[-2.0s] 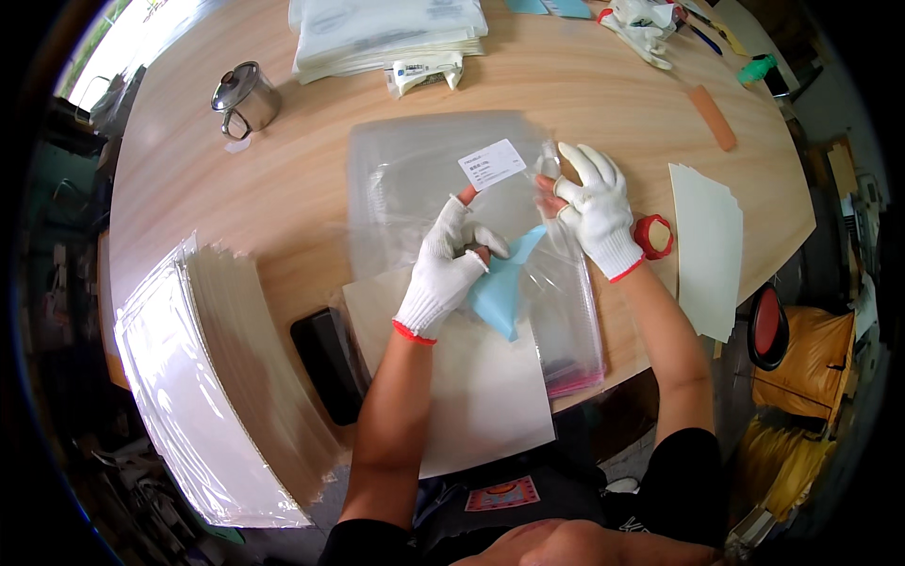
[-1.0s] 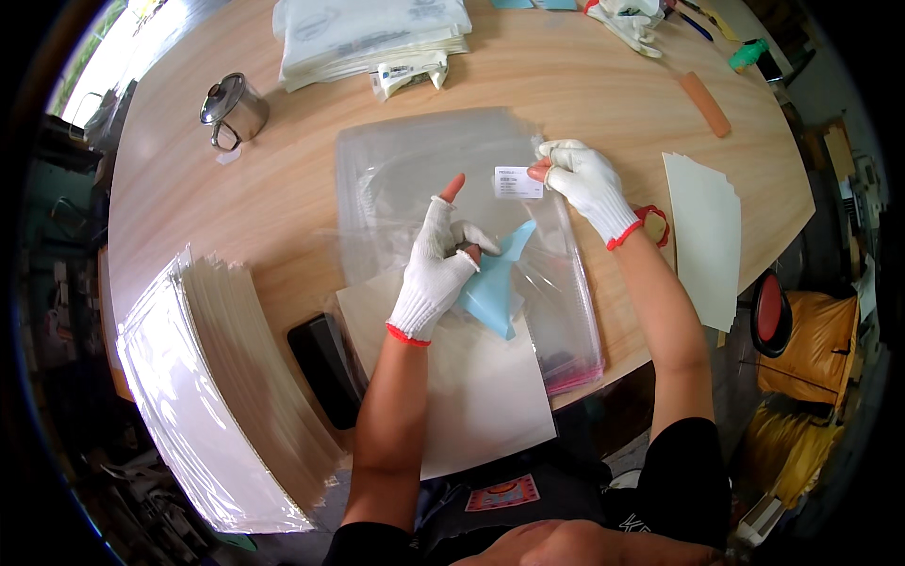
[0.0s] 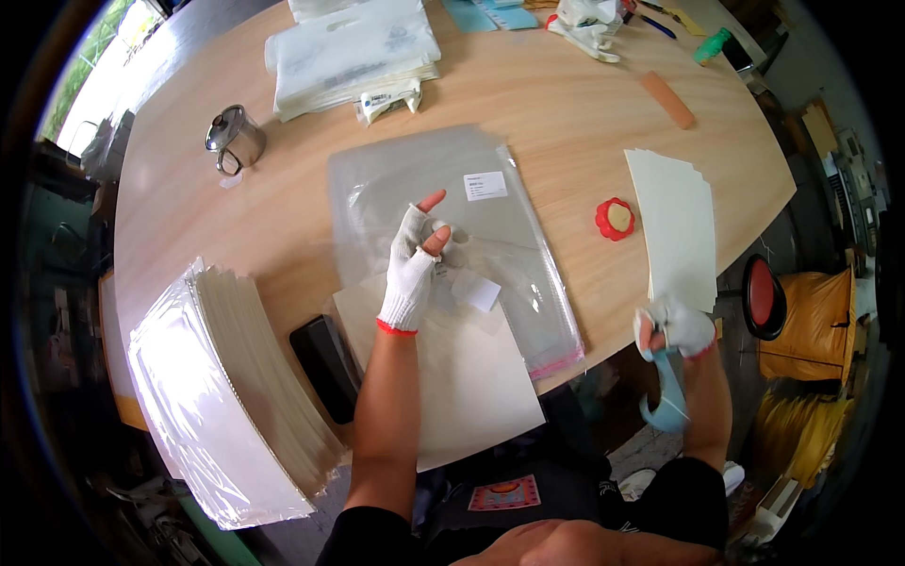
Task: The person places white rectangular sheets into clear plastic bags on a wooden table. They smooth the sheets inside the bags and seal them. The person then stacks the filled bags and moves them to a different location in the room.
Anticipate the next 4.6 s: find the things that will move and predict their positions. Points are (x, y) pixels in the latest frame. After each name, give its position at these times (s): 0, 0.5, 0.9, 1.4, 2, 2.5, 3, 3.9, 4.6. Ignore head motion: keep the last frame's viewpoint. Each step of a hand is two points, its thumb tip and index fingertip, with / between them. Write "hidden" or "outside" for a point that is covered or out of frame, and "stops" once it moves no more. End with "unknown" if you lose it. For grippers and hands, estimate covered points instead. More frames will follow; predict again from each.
white sheet in clear bag: (455, 371) (455, 371) (455, 371) (433, 358) (424, 342) (435, 368) (246, 457) (209, 450) (209, 450)
clear plastic bag: hidden hidden hidden hidden hidden hidden hidden (464, 363) (447, 303)
left hand: (446, 223)/(439, 198) (385, 235)/(383, 220) (394, 244)/(381, 227) (428, 326)/(433, 315) (404, 419)/(387, 399) (378, 417)/(364, 385) (253, 512)/(197, 494) (311, 524)/(312, 534) (433, 361)/(433, 341)
right hand: (642, 350)/(637, 346) (568, 341)/(558, 316) (547, 243)/(547, 201) (461, 335)/(440, 311) (521, 373)/(532, 357) (522, 378)/(527, 386) (396, 462)/(406, 463) (657, 297)/(648, 296) (640, 293)/(652, 280)

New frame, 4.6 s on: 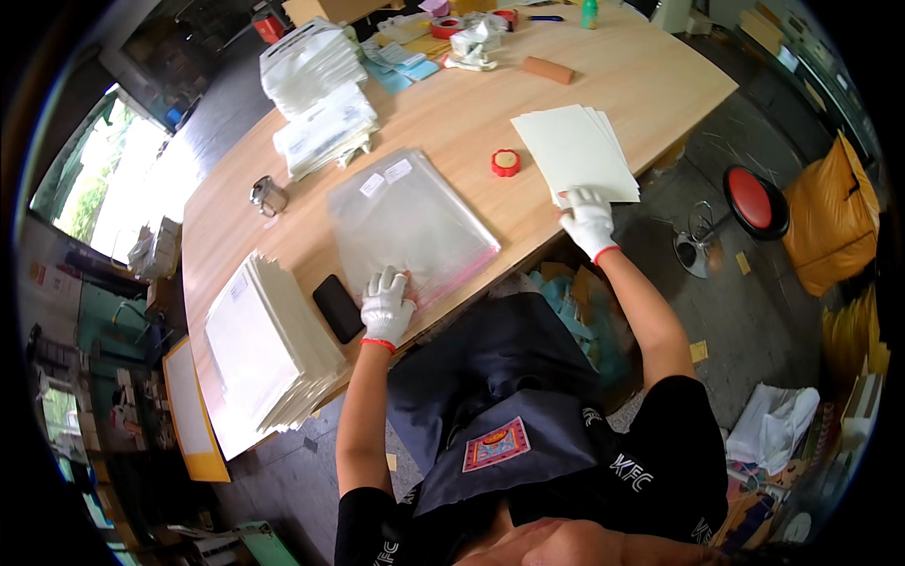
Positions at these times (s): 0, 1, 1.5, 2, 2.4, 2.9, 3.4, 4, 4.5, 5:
white rectangular sheet: (571, 154) (563, 188) (537, 244) (494, 283) (473, 293) (455, 280) (422, 257) (421, 259) (421, 264) (422, 284)
clear plastic bag: (399, 243) (397, 251) (392, 242) (388, 235) (375, 244) (441, 268) (423, 262) (423, 264) (424, 270) (422, 284)
left hand: (410, 297)/(404, 279) (405, 312)/(409, 293) (401, 306)/(406, 280) (389, 303)/(392, 286) (405, 306)/(372, 296) (459, 333)/(469, 323) (426, 347)/(434, 347) (416, 349)/(426, 351) (421, 357)/(415, 351) (404, 359)/(403, 360)
right hand: (564, 210)/(570, 197) (607, 220)/(598, 237) (611, 241)/(605, 244) (562, 290)/(557, 289) (542, 305)/(542, 310) (515, 310)/(509, 307) (461, 339)/(458, 340) (478, 309)/(479, 311) (549, 299)/(552, 285) (505, 284)/(517, 291)

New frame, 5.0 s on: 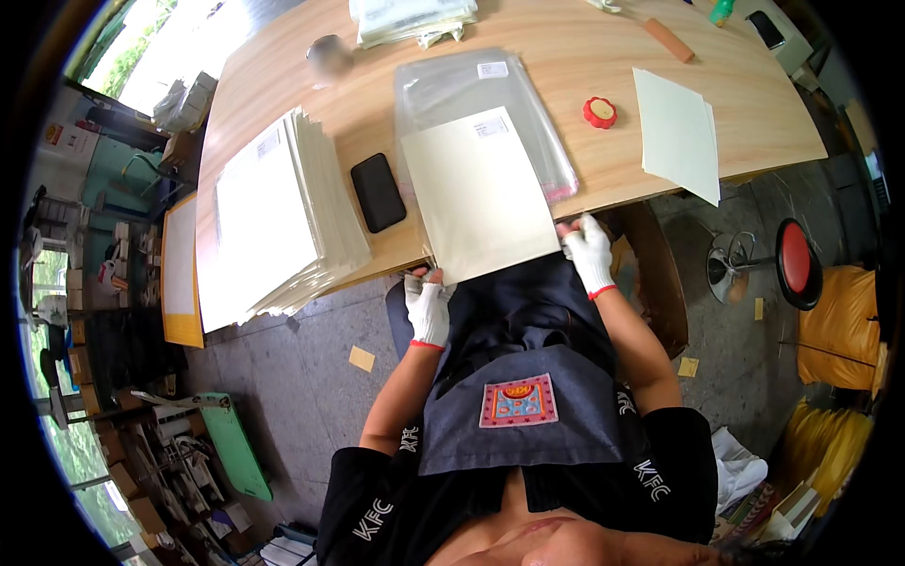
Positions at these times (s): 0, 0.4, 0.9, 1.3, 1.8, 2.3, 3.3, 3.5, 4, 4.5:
white rectangular sheet: (481, 195) (437, 209) (270, 208) stops
clear plastic bag: (481, 195) (437, 209) (270, 208) stops
white rectangular sheet: (676, 134) (676, 134) (676, 134) (676, 134) (677, 135) (681, 117) (557, 221) (542, 222) (513, 211) (483, 172)
clear plastic bag: hidden (482, 135) (482, 135) (482, 135) (482, 135) (484, 131) (464, 132) (457, 136) (494, 191) (484, 179)
left hand: (432, 269)/(430, 269) (403, 281)/(398, 272) (248, 308)/(231, 300) (345, 341)/(325, 329) (431, 283)/(433, 262) (458, 203)/(462, 183) (444, 217)/(462, 196) (462, 222)/(436, 191) (517, 273)/(522, 261) (460, 271)/(469, 273)
right hand: (562, 226)/(571, 238) (522, 256)/(526, 266) (354, 230)/(359, 233) (688, 192)/(686, 191) (711, 190)/(709, 197) (708, 182)/(704, 177) (614, 262)/(610, 260) (603, 269)/(601, 276) (564, 269)/(555, 263) (504, 273)/(498, 271)

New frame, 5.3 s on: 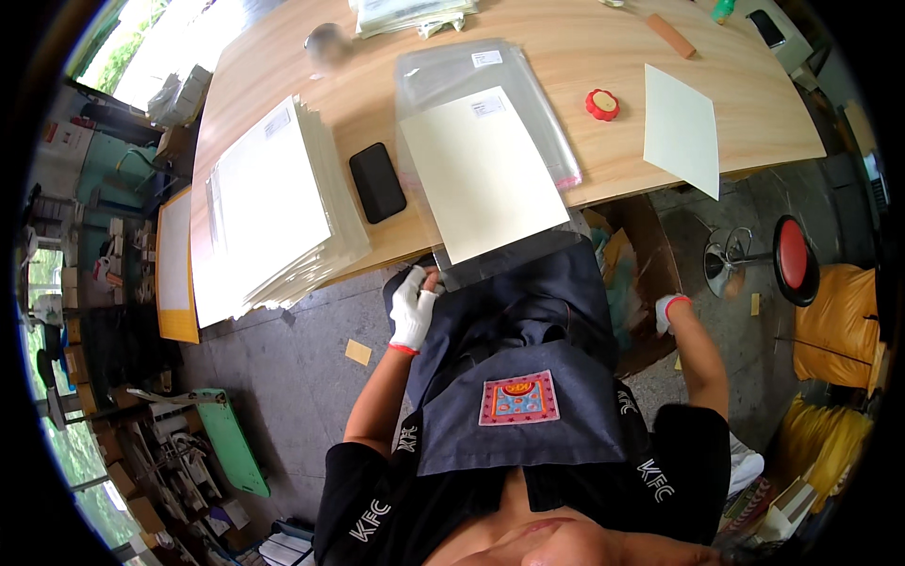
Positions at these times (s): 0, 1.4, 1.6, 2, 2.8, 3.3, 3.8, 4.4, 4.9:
small white printed label: (486, 58) (486, 58) (486, 58) (486, 58) (486, 58) (468, 57) (439, 77) (497, 98) (489, 95)
white rectangular sheet: (484, 174) (253, 214) (261, 209) stops
clear plastic bag: (485, 181) (253, 214) (261, 209) stops
white rectangular sheet: (682, 129) (682, 129) (682, 129) (675, 127) (565, 230) (546, 209) (536, 216) (496, 161) (489, 160)
clear plastic bag: hidden (472, 124) (472, 124) (472, 124) (466, 108) (460, 117) (455, 124) (496, 166) (490, 167)
left hand: (434, 275)/(439, 275) (231, 297)/(214, 286) (247, 329)/(229, 324) (398, 297)/(391, 282) (445, 181)/(452, 163) (428, 171)/(441, 160) (467, 196)/(456, 182) (501, 256)/(509, 252) (465, 262)/(474, 267)
right hand: (646, 276)/(648, 276) (317, 217)/(334, 229) (450, 177)/(444, 198) (702, 185)/(687, 187) (659, 233)/(644, 223) (625, 251)/(621, 250) (624, 255)/(612, 251) (553, 250)/(531, 244) (481, 266)/(485, 260)

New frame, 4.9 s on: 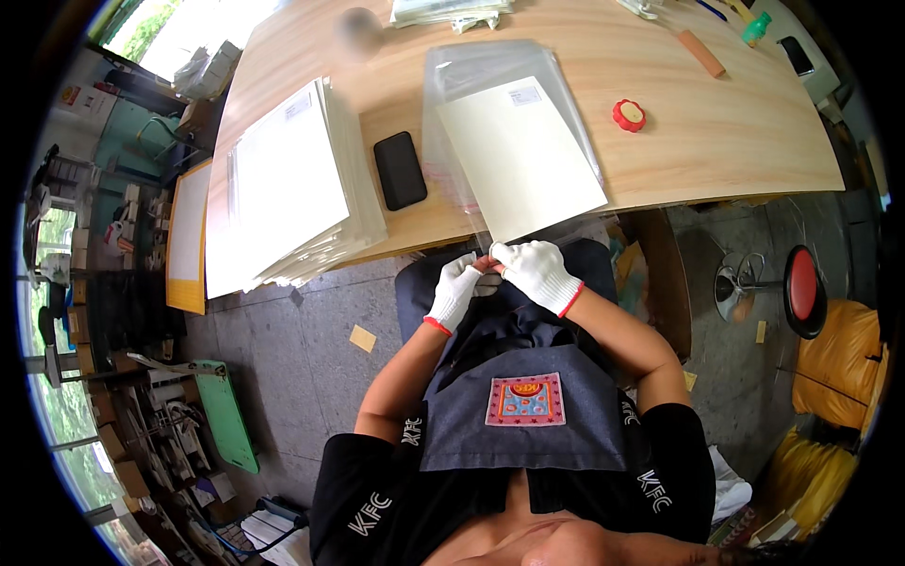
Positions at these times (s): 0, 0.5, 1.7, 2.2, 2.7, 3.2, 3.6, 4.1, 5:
small white printed label: (525, 95) (528, 101) (455, 135) (298, 107) stops
white rectangular sheet: (519, 158) (519, 167) (451, 204) (287, 178) stops
clear plastic bag: (519, 166) (520, 174) (452, 204) (287, 177) stops
left hand: (483, 257)/(491, 263) (467, 263)/(474, 271) (404, 283)/(400, 269) (262, 267)/(254, 245) (422, 247)/(431, 227) (502, 191)/(504, 172) (495, 177)/(501, 155) (445, 137)/(428, 121) (453, 158)/(433, 139)
right hand: (498, 263)/(504, 257) (674, 273)/(682, 279) (537, 257)/(538, 268) (364, 198)/(366, 204) (612, 168)/(621, 162) (604, 163)/(612, 158) (605, 165)/(615, 153) (558, 115)/(566, 93) (455, 84)/(455, 73)

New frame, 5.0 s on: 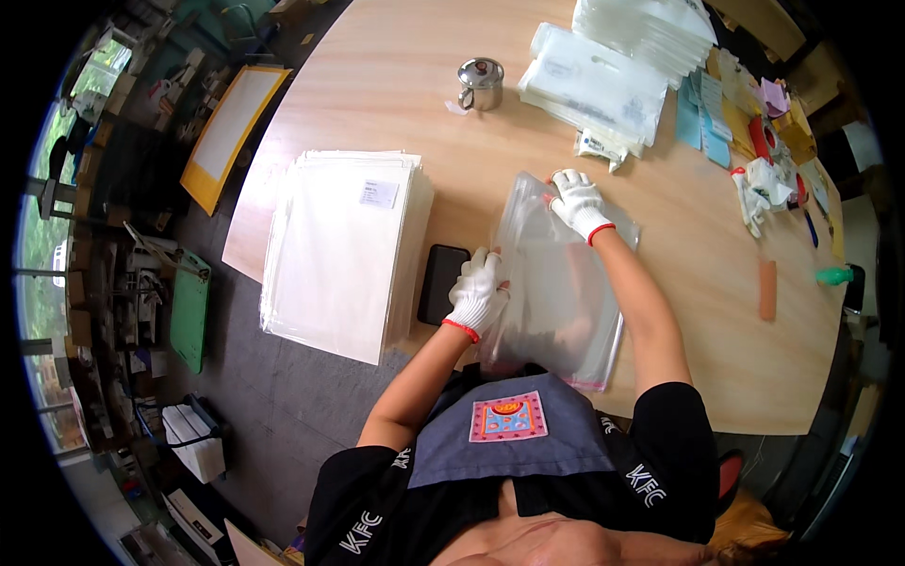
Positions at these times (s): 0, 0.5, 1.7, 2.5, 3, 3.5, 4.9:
small white printed label: (378, 194) (378, 194) (378, 194) (378, 194) (407, 192) (412, 192) (373, 169)
white rectangular sheet: (339, 258) (339, 258) (339, 258) (339, 258) (359, 255) (380, 252) (341, 229)
clear plastic bag: (339, 258) (339, 258) (339, 258) (339, 258) (359, 255) (380, 252) (341, 229)
red round sponge pot: (661, 337) (661, 337) (683, 242) (673, 157) stops
stack of bagged white sheets: (348, 258) (348, 258) (348, 258) (348, 258) (361, 255) (381, 252) (347, 234)
left hand: (503, 287)/(496, 258) (497, 307)/(492, 276) (500, 330)/(497, 289) (373, 366)/(380, 366) (290, 265)/(316, 274) (338, 267)/(365, 288) (301, 316)/(335, 315)
right hand: (547, 198)/(553, 182) (531, 224)/(541, 202) (675, 255)/(699, 238) (537, 261)/(518, 251) (451, 320)/(435, 321) (456, 328)/(455, 315) (413, 346)/(436, 318)

